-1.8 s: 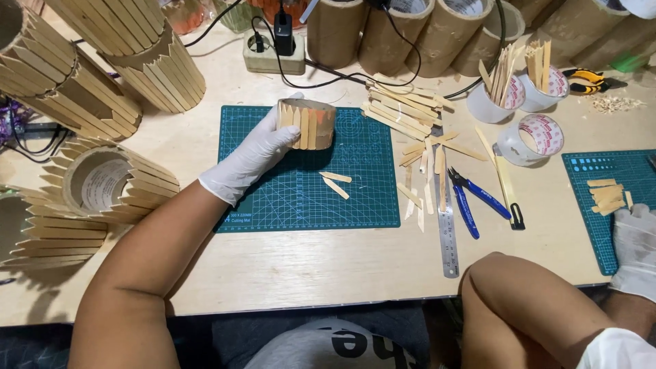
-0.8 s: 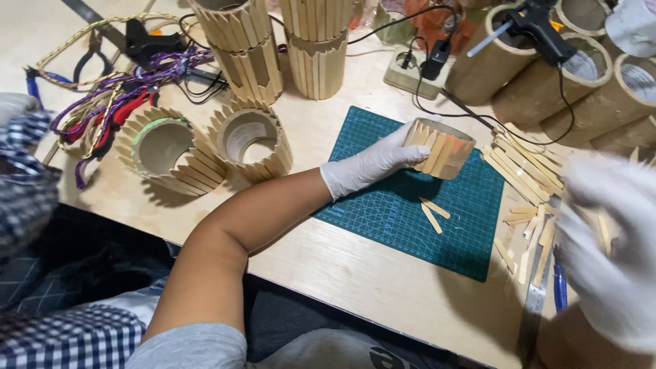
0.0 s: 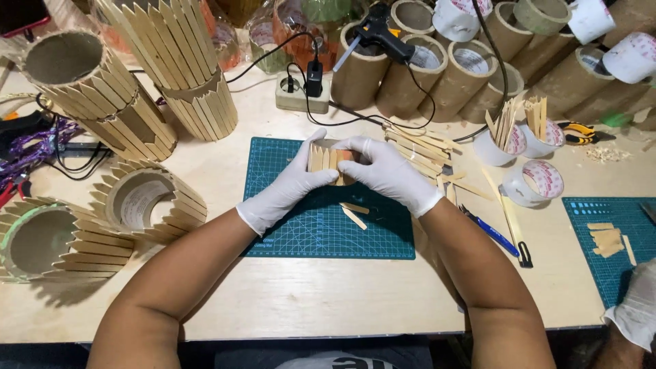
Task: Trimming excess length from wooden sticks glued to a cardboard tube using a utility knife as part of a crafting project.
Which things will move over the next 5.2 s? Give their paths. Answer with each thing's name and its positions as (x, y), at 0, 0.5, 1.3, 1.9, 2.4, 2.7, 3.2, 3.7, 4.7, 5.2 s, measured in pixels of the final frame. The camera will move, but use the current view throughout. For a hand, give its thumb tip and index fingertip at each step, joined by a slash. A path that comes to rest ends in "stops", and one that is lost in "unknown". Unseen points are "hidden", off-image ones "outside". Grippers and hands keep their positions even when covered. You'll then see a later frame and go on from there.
short cardboard tube with glued sticks: (332, 164) (329, 157) (324, 150) (323, 149) (321, 150) (321, 149) (321, 150) (319, 147) (330, 151) (331, 151)
black hot glue gun: (382, 33) (382, 33) (382, 33) (382, 33) (382, 33) (382, 33) (378, 42) (375, 48) (392, 172) (386, 178)
left hand: (340, 176)/(324, 131) (338, 171)/(320, 130) (329, 165)/(313, 118) (330, 164)/(310, 115) (333, 168)/(308, 117) (326, 163)/(310, 118) (326, 166)/(309, 117) (313, 157)/(309, 118) (337, 162)/(322, 121) (336, 165)/(320, 122)
right hand: (335, 166)/(328, 147) (334, 164)/(325, 134) (333, 176)/(329, 132) (324, 178)/(330, 131) (325, 174)/(330, 137) (331, 178)/(336, 136) (329, 179)/(332, 139) (379, 52)/(404, 46) (387, 210)/(368, 178) (371, 203)/(365, 194)

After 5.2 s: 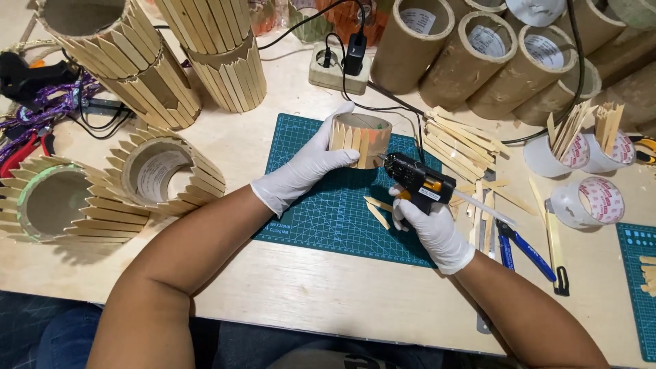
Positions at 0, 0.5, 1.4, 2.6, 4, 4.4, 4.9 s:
short cardboard tube with glued sticks: (361, 140) (361, 141) (362, 141) (360, 141) (361, 155) (381, 187) (365, 149)
black hot glue gun: (418, 180) (417, 179) (417, 179) (416, 179) outside (449, 37) (449, 37)
left hand: (364, 158)/(352, 106) (365, 160)/(353, 107) (365, 160)/(354, 106) (364, 160)/(353, 108) (362, 181)/(355, 110) (381, 178)/(411, 200) (361, 181)/(350, 98)
right hand: (396, 202)/(390, 191) (397, 197)/(390, 190) (395, 192)/(390, 193) (392, 191)/(392, 194) (428, 21)/outside (467, 107)/(458, 107) (385, 210)/(375, 205)

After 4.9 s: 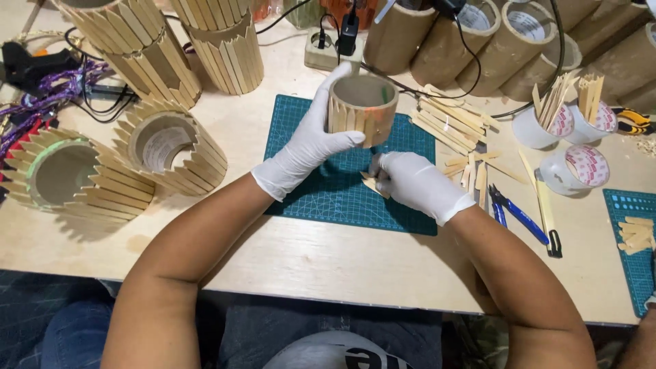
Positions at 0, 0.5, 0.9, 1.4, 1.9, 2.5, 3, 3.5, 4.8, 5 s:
short cardboard tube with glued sticks: (363, 111) (359, 123) (358, 129) stops
short pointed wooden stick: (369, 176) (384, 125) (377, 128) (371, 130) (369, 127) (365, 128) (365, 130) stops
left hand: (360, 136)/(346, 66) (355, 124)/(359, 93) (360, 140)/(355, 97) (363, 143)/(359, 101) (363, 144)/(359, 102) (363, 141)/(358, 103) (364, 146)/(358, 103) (365, 149)/(360, 104) stops
right hand: (383, 181)/(374, 178) (381, 151)/(383, 109) (373, 159)/(383, 104) (369, 156)/(376, 114) (365, 155)/(376, 109) (360, 156)/(370, 111) stops

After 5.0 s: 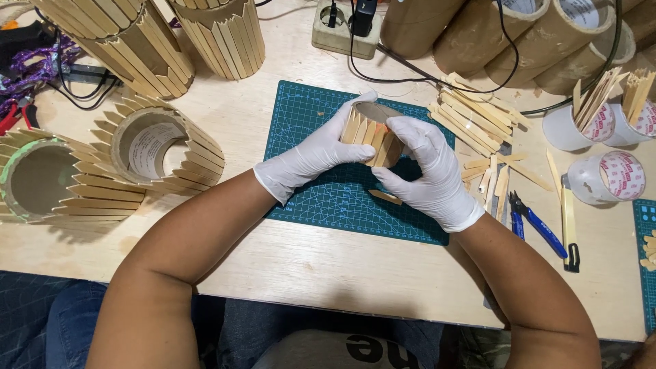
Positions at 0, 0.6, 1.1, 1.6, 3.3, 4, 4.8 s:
short cardboard tube with glued sticks: (372, 134) (372, 134) (373, 134) (373, 130) (384, 145) (369, 117) (356, 104)
black hot glue gun: hidden hidden hidden hidden outside (462, 128) (421, 133)
short pointed wooden stick: (382, 151) (383, 148) (382, 149) (383, 145) (372, 162) (364, 129) (353, 114)
left hand: (380, 158)/(376, 102) (381, 157)/(377, 101) (381, 157)/(377, 101) (379, 155)/(370, 91) (379, 183)/(385, 103) (378, 139)/(364, 83) (360, 114)/(349, 75)
right hand: (375, 168)/(393, 118) (372, 164)/(400, 117) (374, 167)/(400, 120) (377, 159)/(403, 122) outside (429, 158)/(435, 126) (399, 153)/(397, 152)

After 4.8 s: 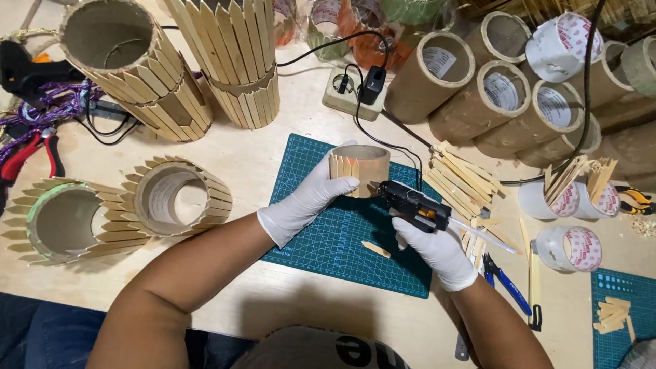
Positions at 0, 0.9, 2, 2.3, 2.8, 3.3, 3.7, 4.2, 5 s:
right hand: (393, 220)/(392, 218) (390, 214)/(385, 212) (388, 211)/(390, 191) (386, 210)/(389, 188) (388, 209)/(389, 187) stops

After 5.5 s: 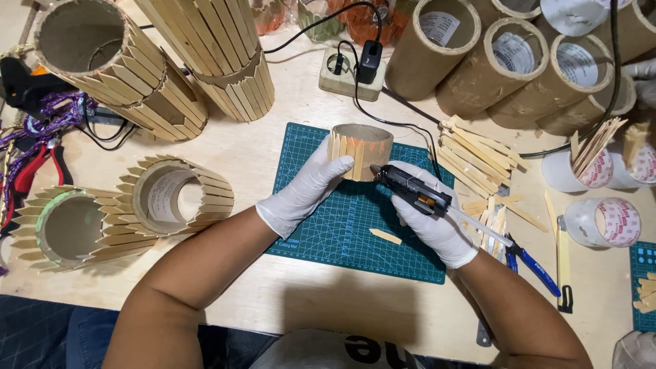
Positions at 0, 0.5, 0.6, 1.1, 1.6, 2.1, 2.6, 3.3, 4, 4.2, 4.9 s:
short cardboard tube with glued sticks: (361, 152) (361, 151) (361, 151) (362, 151) (361, 152) (361, 152) (352, 143) (355, 147) (356, 146) (355, 146) (351, 143)
black hot glue gun: (414, 190) (411, 191) (411, 191) (412, 191) (412, 190) (411, 191) (407, 187) outside (472, 14) stops
left hand: (360, 154)/(358, 122) (360, 155)/(358, 121) (360, 155)/(356, 122) (361, 155)/(357, 120) (361, 155)/(357, 121) (361, 155)/(357, 123) (358, 154)/(342, 115) (351, 157)/(354, 119) (359, 155)/(349, 112) (359, 153)/(349, 113) (352, 146)/(342, 109)
right hand: (391, 195)/(392, 165) (388, 194)/(390, 163) (388, 194)/(390, 163) (389, 194)/(390, 163) (390, 191)/(390, 161) (389, 191)/(388, 160) (400, 193)/(404, 171) (448, 12)/outside (403, 167)/(407, 164) (390, 213)/(391, 193) (386, 239)/(384, 228)

